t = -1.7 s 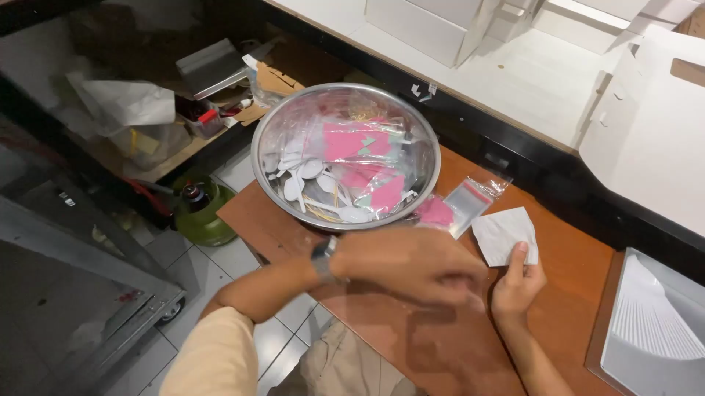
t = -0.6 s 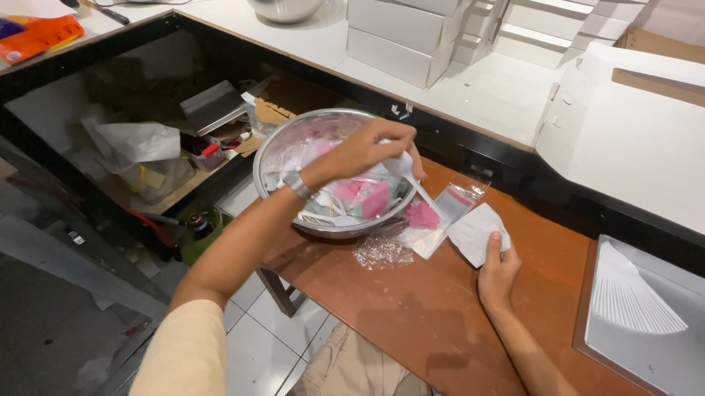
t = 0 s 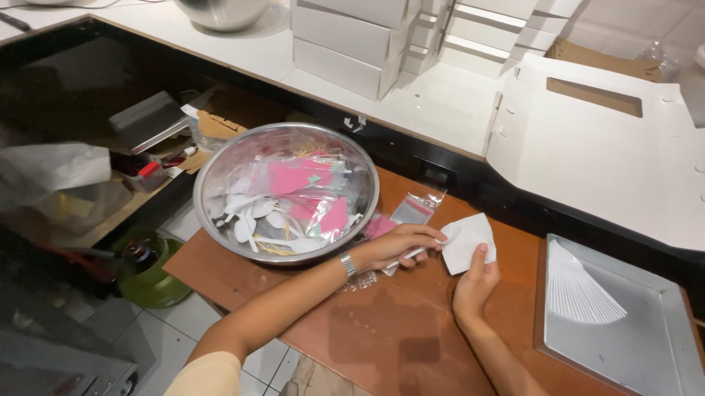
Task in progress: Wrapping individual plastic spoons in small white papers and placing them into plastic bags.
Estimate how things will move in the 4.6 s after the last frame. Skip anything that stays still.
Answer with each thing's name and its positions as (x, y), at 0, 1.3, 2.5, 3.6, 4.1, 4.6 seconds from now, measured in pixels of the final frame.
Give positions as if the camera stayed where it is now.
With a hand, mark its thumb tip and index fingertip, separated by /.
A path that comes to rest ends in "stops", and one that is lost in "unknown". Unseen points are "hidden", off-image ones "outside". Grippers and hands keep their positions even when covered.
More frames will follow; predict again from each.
white paper tissue: (468, 242) (434, 235) (438, 239) stops
left hand: (438, 243)/(445, 241) (421, 242)/(423, 245) (421, 246)/(423, 251) (420, 248)/(423, 252) (424, 244)/(429, 246) (418, 241)/(423, 242)
right hand: (480, 244)/(475, 234) (435, 259)/(435, 228) (454, 258)/(438, 234) (447, 256)/(431, 238) (451, 254)/(435, 237) (446, 256)/(433, 231)

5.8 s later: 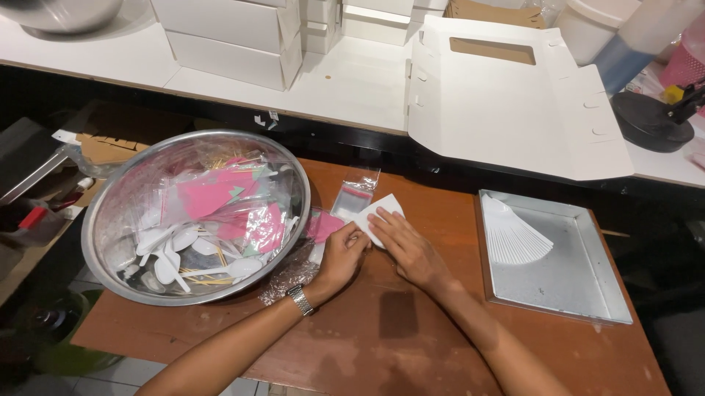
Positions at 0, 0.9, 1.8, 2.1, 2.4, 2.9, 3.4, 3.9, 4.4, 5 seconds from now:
white paper tissue: (379, 217) (385, 216) (409, 209) (400, 209) (391, 210) (428, 202) (384, 225) (386, 239) (385, 244) (376, 257)
white plastic spoon: (360, 236) (365, 243) (378, 226) (379, 228) (367, 224) (369, 220) (372, 220) (369, 220) (367, 220) (352, 206)
left hand: (365, 238)/(373, 235) (371, 235)/(375, 238) (373, 231)/(379, 233) (371, 235)/(379, 233) (370, 235)/(379, 238) (365, 226)/(374, 220) (373, 225)/(371, 215) (371, 226)/(368, 215) (368, 224)/(366, 212) (355, 215)/(352, 207)
right hand: (391, 241)/(367, 227) (408, 236)/(380, 216) (430, 213)/(408, 195) (415, 216)/(396, 201) (400, 234)/(369, 224) (448, 206)/(444, 194) (395, 238)/(383, 214) (396, 233)/(385, 215) (393, 231)/(382, 216) (385, 246)/(369, 232)

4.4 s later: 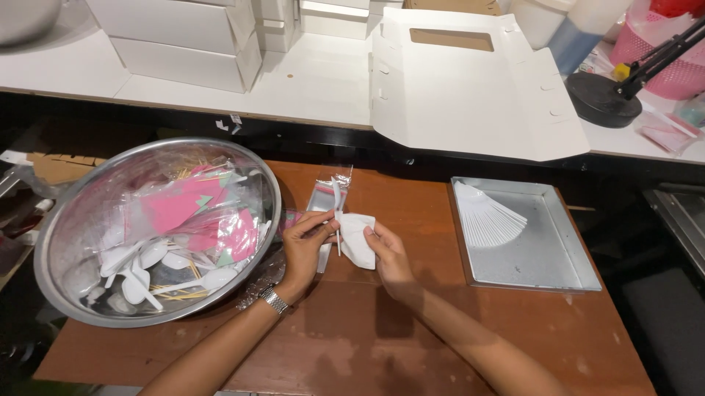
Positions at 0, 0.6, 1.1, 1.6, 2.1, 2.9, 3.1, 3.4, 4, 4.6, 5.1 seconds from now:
white paper tissue: (357, 239) (349, 253) (389, 207) (335, 233) (376, 238) (364, 250) (367, 257) (373, 267) stops
white plastic spoon: (337, 217) (322, 204) (339, 222) (319, 213) (353, 242) (378, 222) (454, 210) (494, 194) (490, 197) (477, 192) (473, 191)
left hand: (338, 221)/(335, 209) (325, 213)/(322, 205) (347, 225)/(338, 211) (326, 210)/(335, 216) (360, 233)/(365, 242) (367, 251)/(366, 244) (364, 247)/(368, 252) (372, 256)/(374, 263) stops
right hand: (364, 225)/(352, 211) (356, 241)/(341, 228) (411, 207)/(407, 192) (347, 256)/(328, 243) (391, 222)/(383, 210) (393, 223)/(379, 215) (460, 210)/(450, 214) (507, 197)/(501, 193) (496, 197)/(488, 194) (474, 194)/(475, 199) (478, 187)/(477, 197)

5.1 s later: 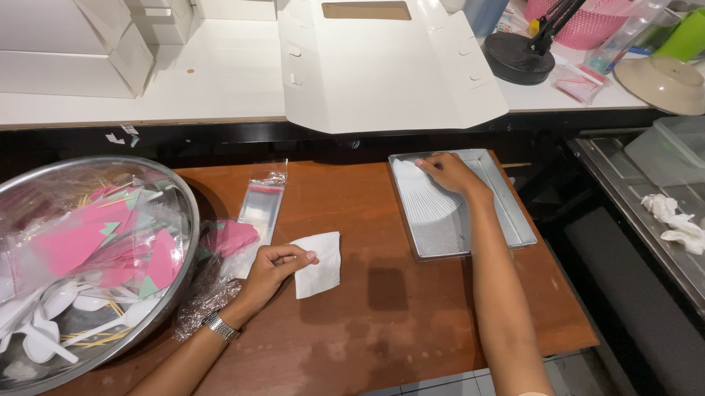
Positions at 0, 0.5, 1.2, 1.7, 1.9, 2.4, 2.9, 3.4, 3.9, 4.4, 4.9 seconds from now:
white paper tissue: (318, 264) (318, 264) (318, 262) (318, 262) (319, 262) (319, 263) (319, 262) (319, 260) (305, 241) (304, 226) (306, 225)
left hand: (314, 252)/(319, 259) (313, 252)/(318, 257) (312, 251)/(317, 258) (312, 251)/(317, 257) (312, 251)/(317, 258) (313, 251)/(319, 258) (313, 249)/(319, 256) (313, 249)/(318, 256) (297, 243)/(280, 210) (281, 234)/(272, 205) (136, 255)/(130, 252)
right hand: (418, 161)/(420, 171) (416, 163)/(417, 173) (411, 174)/(418, 177) (409, 176)/(413, 176) (406, 176)/(412, 177) (404, 172)/(414, 176) (414, 151)/(413, 166) (415, 146)/(416, 159) (317, 219)/(304, 188) (297, 224)/(298, 225) (302, 222)/(311, 227)

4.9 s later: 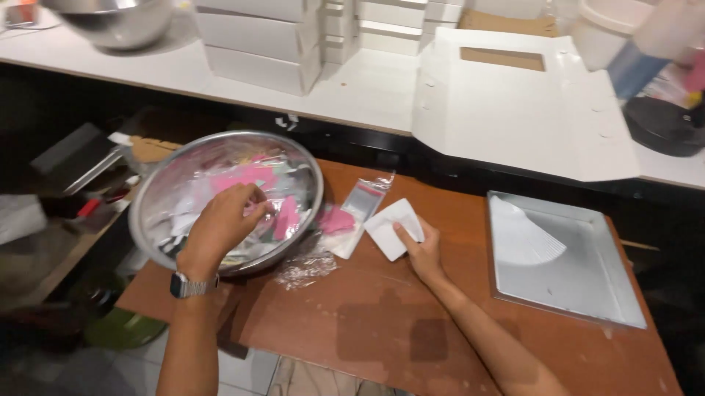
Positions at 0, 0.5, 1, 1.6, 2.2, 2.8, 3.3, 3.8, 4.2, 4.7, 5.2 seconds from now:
white paper tissue: (393, 228) (393, 229) (394, 229) (394, 228) (406, 220) (423, 207) (401, 205) (433, 201) (379, 222) (379, 222) (377, 211)
white plastic spoon: hidden hidden hidden hidden (371, 209) (383, 220) (388, 225) (373, 222) hidden hidden hidden
left hand: (270, 206)/(264, 204) (223, 250)/(229, 223) (220, 252)/(220, 228) (220, 197)/(221, 200) (364, 228)/(371, 211) (372, 228)/(383, 221) (380, 235)/(384, 224) (375, 236)/(378, 233) (376, 235)/(377, 235) (369, 233)/(371, 233) (370, 237)/(373, 236)
right hand: (391, 224)/(397, 231) (390, 224)/(397, 232) (391, 226)/(396, 233) (396, 221)/(399, 229) (407, 215)/(407, 224) (433, 207)/(420, 213) (405, 227)/(398, 207) (455, 202)/(450, 188) (379, 246)/(370, 228) (373, 245)/(379, 214) (390, 227)/(377, 208)

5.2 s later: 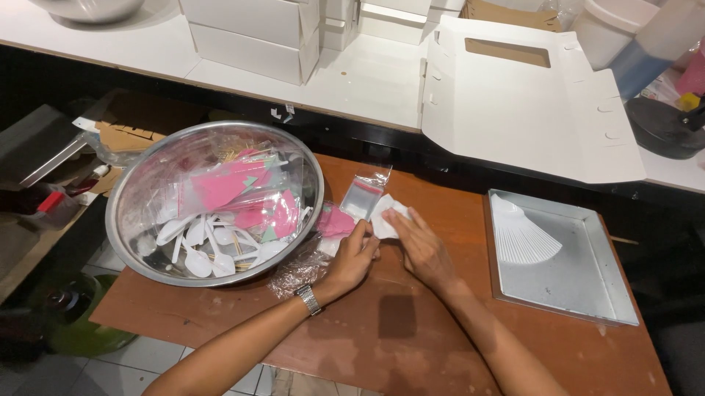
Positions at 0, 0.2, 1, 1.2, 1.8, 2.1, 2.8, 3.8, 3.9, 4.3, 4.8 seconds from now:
white paper tissue: (387, 216) (385, 224) (393, 212) (395, 211) (427, 207) (380, 223) (387, 221) (388, 222) (390, 222) (395, 210) (396, 205)
right hand: (400, 233)/(388, 213) (395, 245)/(380, 227) (402, 232)/(390, 212) (406, 232)/(390, 212) (450, 211)/(447, 195) (391, 244)/(376, 231) (397, 243)/(386, 223) (397, 240)/(382, 226) (399, 239)/(385, 224) (402, 232)/(388, 209) (400, 229)/(387, 205)

